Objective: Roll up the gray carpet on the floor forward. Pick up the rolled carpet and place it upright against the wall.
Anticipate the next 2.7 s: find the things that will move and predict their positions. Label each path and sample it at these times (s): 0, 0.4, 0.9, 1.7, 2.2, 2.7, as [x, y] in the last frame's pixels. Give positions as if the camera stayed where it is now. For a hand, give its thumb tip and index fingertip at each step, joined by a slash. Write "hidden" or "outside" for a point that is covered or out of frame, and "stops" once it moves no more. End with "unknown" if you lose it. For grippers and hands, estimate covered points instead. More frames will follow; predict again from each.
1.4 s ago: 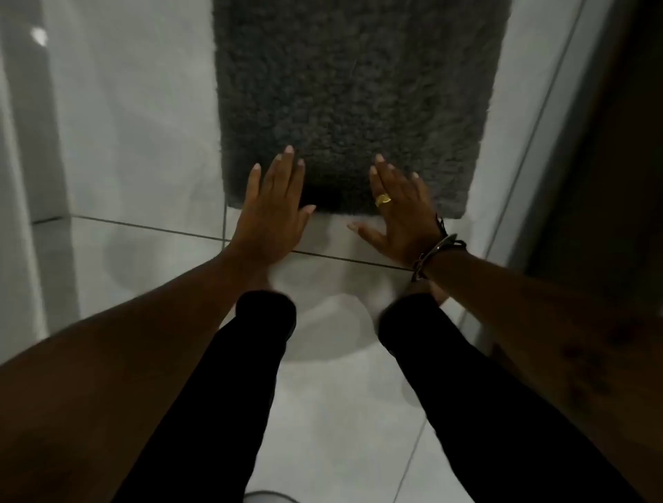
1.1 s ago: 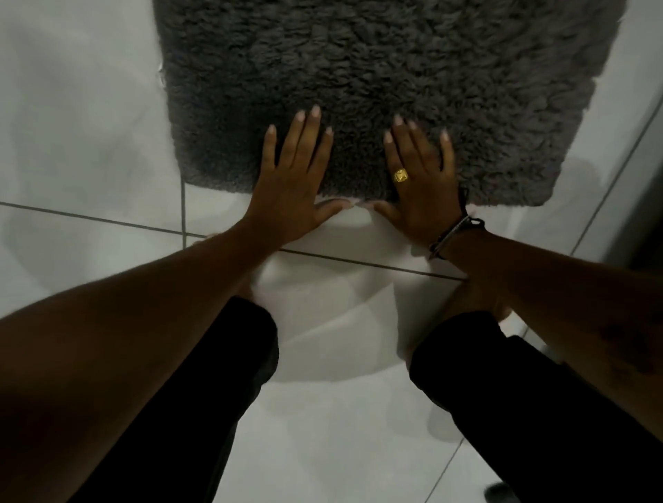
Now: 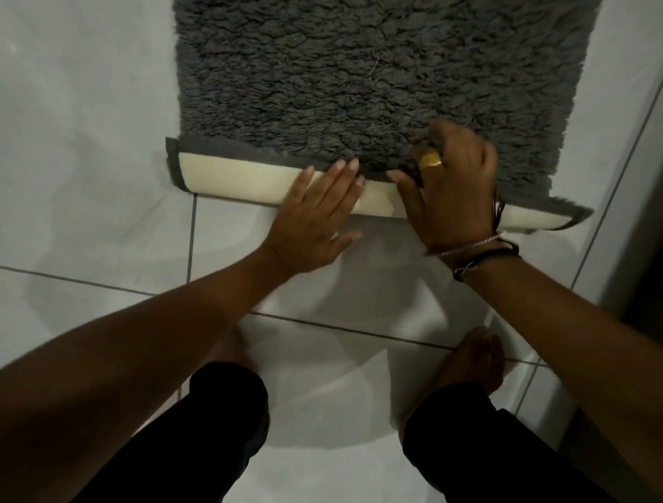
gray shaggy carpet with cream backing: [375, 114] [382, 35] outside outside outside outside
left hand: [360, 222]/[353, 171] [354, 103]/[334, 77] outside outside outside outside
right hand: [393, 166]/[416, 151] [374, 135]/[396, 101] [384, 3]/outside outside outside outside

